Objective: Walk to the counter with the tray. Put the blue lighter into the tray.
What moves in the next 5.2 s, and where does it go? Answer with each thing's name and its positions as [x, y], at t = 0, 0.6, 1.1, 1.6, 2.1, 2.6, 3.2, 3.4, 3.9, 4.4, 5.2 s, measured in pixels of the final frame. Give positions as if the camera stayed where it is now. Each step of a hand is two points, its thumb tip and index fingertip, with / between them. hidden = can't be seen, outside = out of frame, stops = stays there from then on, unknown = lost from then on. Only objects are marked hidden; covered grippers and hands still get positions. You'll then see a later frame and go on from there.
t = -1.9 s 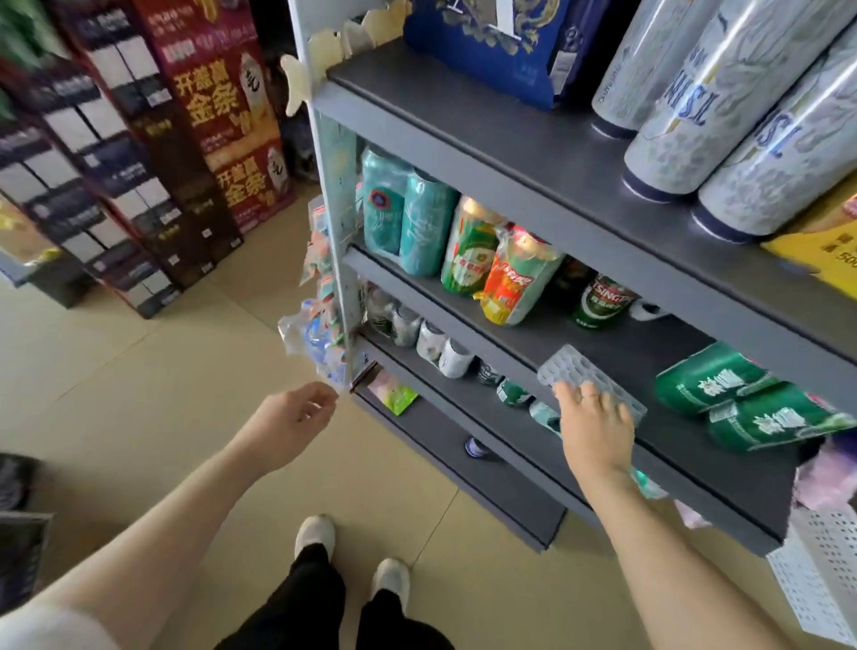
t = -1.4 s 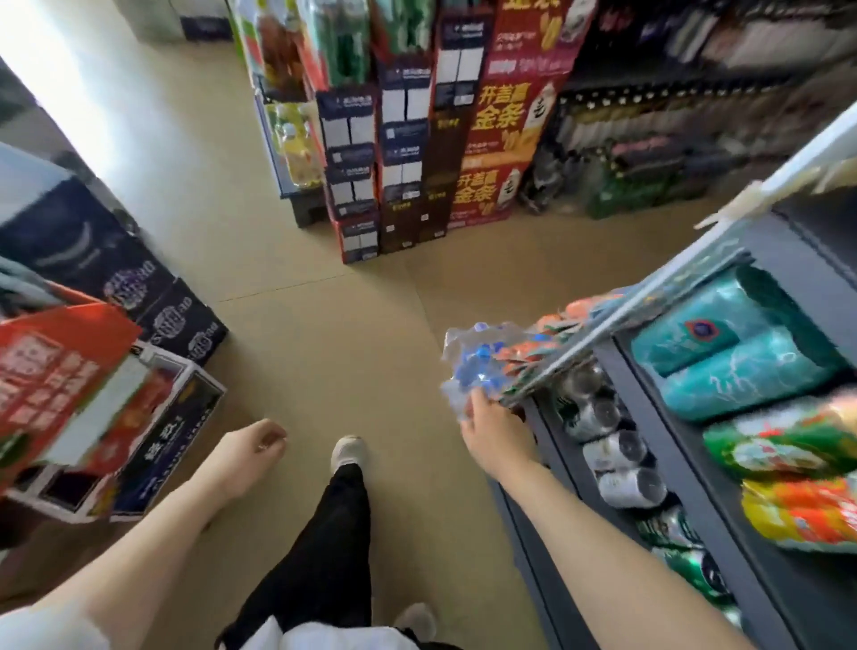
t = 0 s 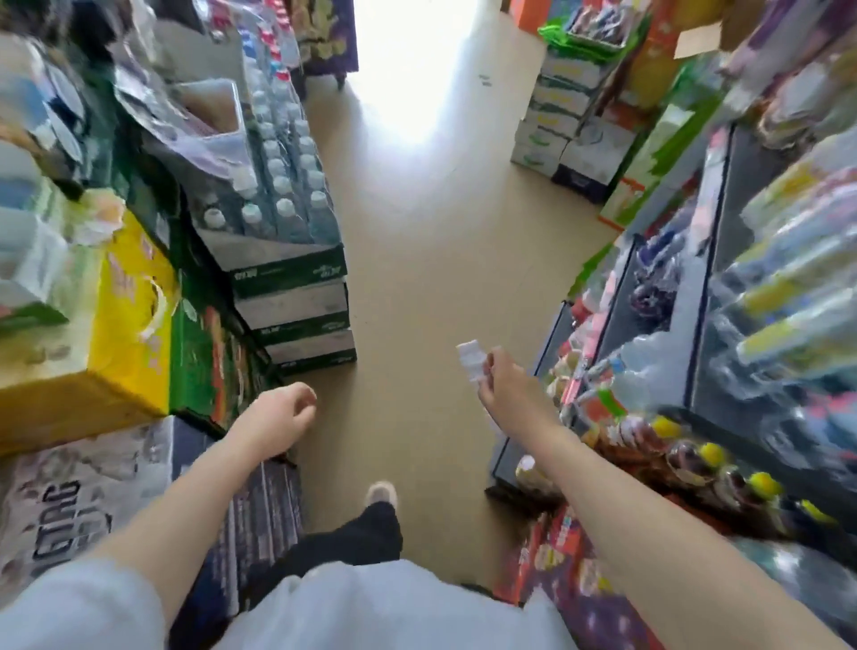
transparent plastic tray with oval holes: [473, 360] [510, 154] [414, 19] outside outside outside outside outside outside outside outside
left hand: [313, 405]/[316, 396] [408, 129]/[409, 128] [342, 53]/[340, 59] outside outside outside outside outside outside outside outside
right hand: [483, 380]/[492, 376] [514, 156]/[516, 153] [419, 24]/[420, 28] outside outside outside outside outside outside outside outside

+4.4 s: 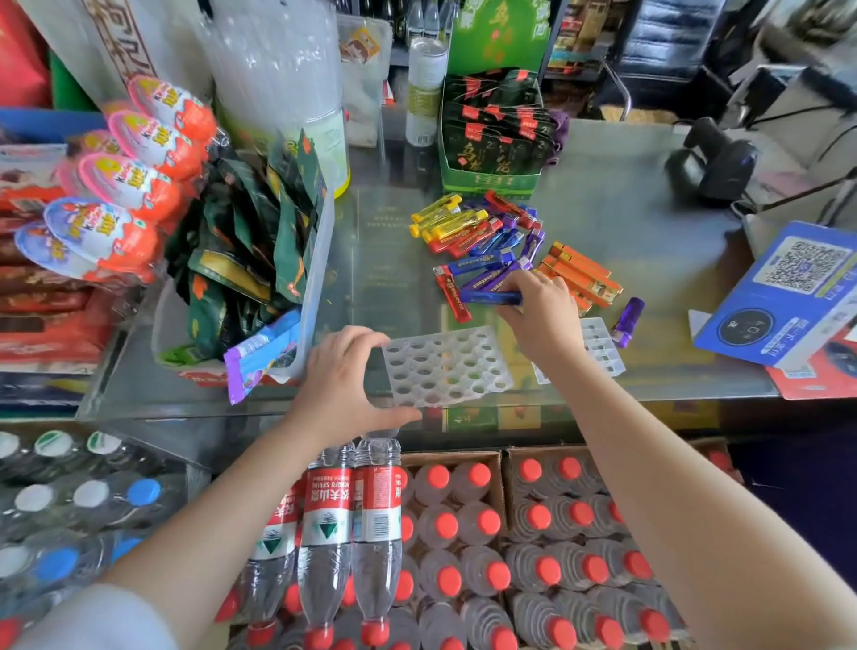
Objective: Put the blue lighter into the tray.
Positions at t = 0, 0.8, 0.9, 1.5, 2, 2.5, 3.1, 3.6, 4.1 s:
transparent plastic tray with oval holes: [446, 366] [454, 351] [459, 354] [466, 359] [461, 360] [467, 340] [465, 333] [475, 336] [467, 342]
blue lighter: [490, 298] [433, 308] [433, 311] [423, 317] [405, 320] [414, 288] stops
blue lighter: hidden hidden hidden [486, 257] [486, 257] [486, 257] [480, 268] [444, 297] [425, 309]
left hand: [422, 410]/[390, 337] [430, 382]/[407, 312] [432, 389]/[413, 320] [439, 395]/[409, 333] [441, 394]/[411, 325] [439, 371]/[415, 302] [436, 362]/[417, 291] [452, 369]/[430, 291] [445, 372]/[428, 302]
right hand: [498, 302]/[505, 290] [448, 306]/[439, 294] [445, 304]/[435, 295] [423, 317]/[426, 309] [406, 321]/[413, 315] [499, 252]/[494, 236] [495, 272]/[486, 253] [455, 292]/[450, 271] [427, 303]/[440, 285]

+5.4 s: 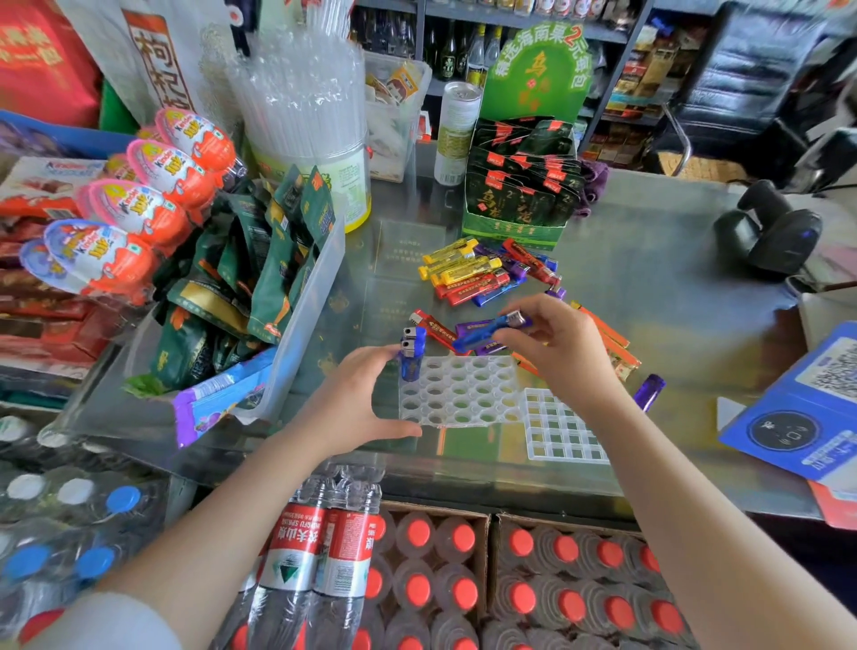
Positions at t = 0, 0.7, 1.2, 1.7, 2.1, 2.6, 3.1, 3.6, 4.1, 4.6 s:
transparent plastic tray with oval holes: [459, 390] [425, 407] [430, 390] [449, 376] [454, 376] [443, 385] [432, 394] [429, 397] [432, 389] [437, 391]
blue lighter: [486, 331] [402, 378] [405, 358] stops
blue lighter: [499, 288] [499, 288] [499, 288] [499, 288] [496, 290] [446, 368] [413, 381] [409, 383] [403, 382] [409, 377]
left hand: [423, 427]/[411, 346] [403, 436]/[386, 352] [404, 426]/[391, 344] [413, 402]/[408, 332] [417, 404]/[405, 329] [408, 418]/[391, 337] [406, 423]/[389, 342] [408, 424]/[395, 346] [407, 425]/[396, 346] [411, 427]/[401, 356]
right hand: [494, 334]/[498, 318] [404, 385]/[407, 369] [400, 369]/[425, 345] [525, 301]/[500, 275] [509, 292]/[498, 278] [454, 366]/[446, 347] [425, 382]/[415, 353] [410, 385]/[406, 364] [393, 383]/[398, 370] [401, 381]/[418, 348]

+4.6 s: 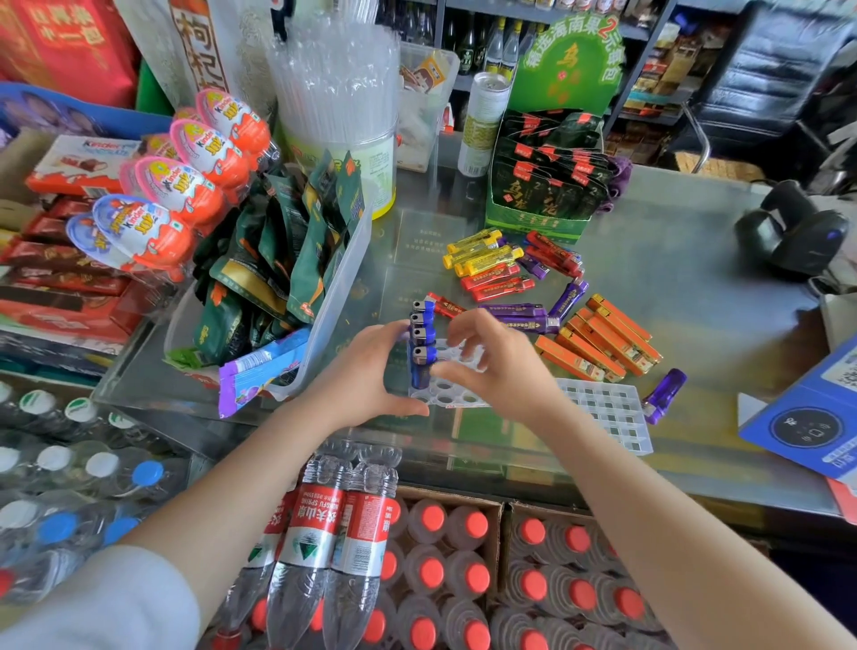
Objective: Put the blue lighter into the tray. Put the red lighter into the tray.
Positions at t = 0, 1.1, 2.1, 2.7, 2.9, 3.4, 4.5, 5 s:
transparent plastic tray with oval holes: [462, 377] [502, 372] [490, 372] [468, 389] [468, 387] [469, 382] stops
blue lighter: hidden [568, 251] [534, 284] [469, 391] [459, 398] [431, 394] [431, 373] [431, 373]
red lighter: [447, 307] [447, 307] [447, 307] [447, 307] [447, 307] [447, 307] [466, 311] [458, 332]
left hand: [436, 411]/[426, 342] [461, 393]/[459, 340] [454, 407]/[448, 353] [440, 424]/[430, 359] [439, 424]/[426, 354] [444, 418]/[434, 363] [426, 412]/[425, 336] [431, 411]/[435, 338]
right hand: [430, 365]/[446, 334] [574, 252]/[568, 236] [547, 297]/[538, 277] [478, 394]/[483, 377] [468, 400]/[464, 382] [434, 399]/[441, 386] [463, 317]/[467, 312] [448, 341]/[451, 335]

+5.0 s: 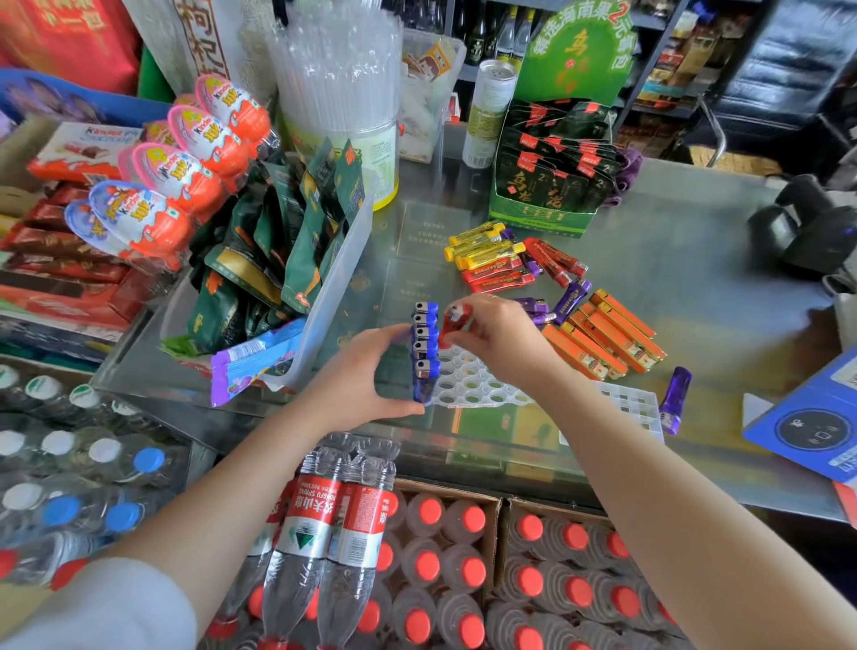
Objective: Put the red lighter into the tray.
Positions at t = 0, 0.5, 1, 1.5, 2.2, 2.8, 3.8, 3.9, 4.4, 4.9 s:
transparent plastic tray with oval holes: [471, 377] [477, 362] [479, 359] [478, 362] [472, 366] [480, 356] stops
red lighter: [453, 324] [461, 295] stops
red lighter: [503, 283] [503, 283] [496, 281] [497, 294] [455, 322] [458, 315] stops
red lighter: [494, 271] [494, 271] [494, 271] [494, 271] [494, 271] [494, 271] [489, 291] [484, 288] [495, 265] [495, 333]
left hand: [427, 405]/[432, 331] [429, 391]/[433, 319] [433, 390]/[435, 323] stops
right hand: [446, 334]/[449, 328] [516, 282]/[502, 270] [504, 290]/[512, 274] [501, 298]/[502, 288] [454, 317]/[469, 317] [508, 263]/[499, 257] [520, 289]/[492, 267] [523, 281]/[496, 259] [516, 278]/[514, 264] [504, 338]/[502, 324]

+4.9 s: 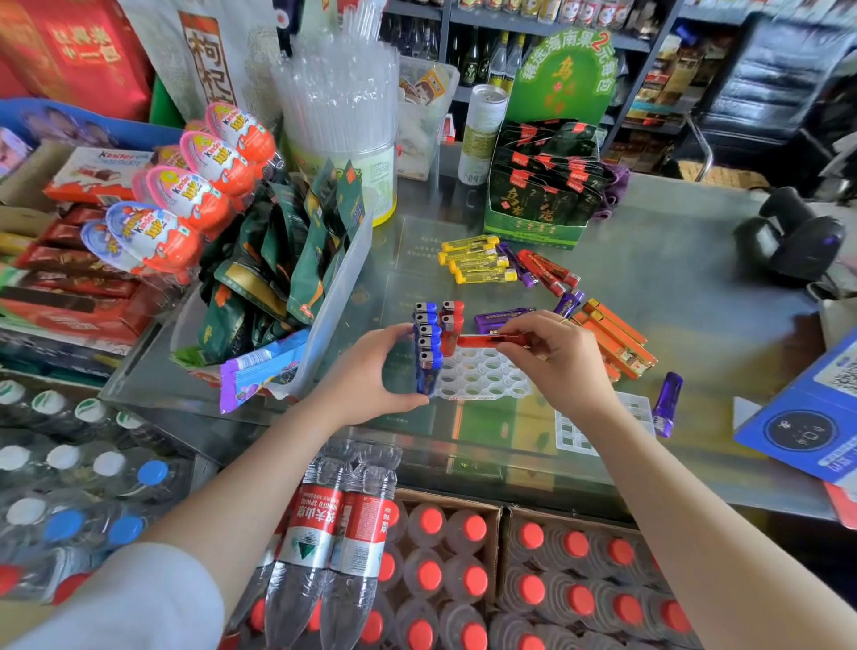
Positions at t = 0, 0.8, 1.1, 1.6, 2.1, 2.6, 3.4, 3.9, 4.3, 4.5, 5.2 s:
transparent plastic tray with oval holes: [475, 369] [467, 373] [489, 362] [488, 363] [488, 362] [489, 363] [496, 357] [496, 355] [494, 358] [487, 368] [478, 370]
red lighter: [491, 340] [453, 343] [466, 340] [472, 337] [492, 344] [483, 338] [468, 339] stops
red lighter: [541, 273] [541, 273] [541, 273] [541, 273] [541, 273] [541, 273] [541, 273] [533, 270] [531, 293] [515, 354] [475, 361]
left hand: [434, 394]/[432, 335] [434, 395]/[432, 338] [443, 393]/[440, 324] [451, 387]/[443, 322] [454, 384]/[451, 324] [452, 384]/[449, 319] [451, 386]/[449, 316] [452, 385]/[450, 322] [450, 390]/[444, 331] [447, 408]/[431, 347] [443, 411]/[430, 352]
right hand: [500, 345]/[498, 332] [446, 346]/[462, 339] [515, 292]/[527, 301] [470, 330]/[490, 318] [505, 318]/[511, 313] [485, 330]/[491, 310] [549, 281]/[540, 280] [549, 283]/[544, 277] [532, 296]/[530, 279] [514, 342]/[510, 350] [467, 361]/[483, 366]

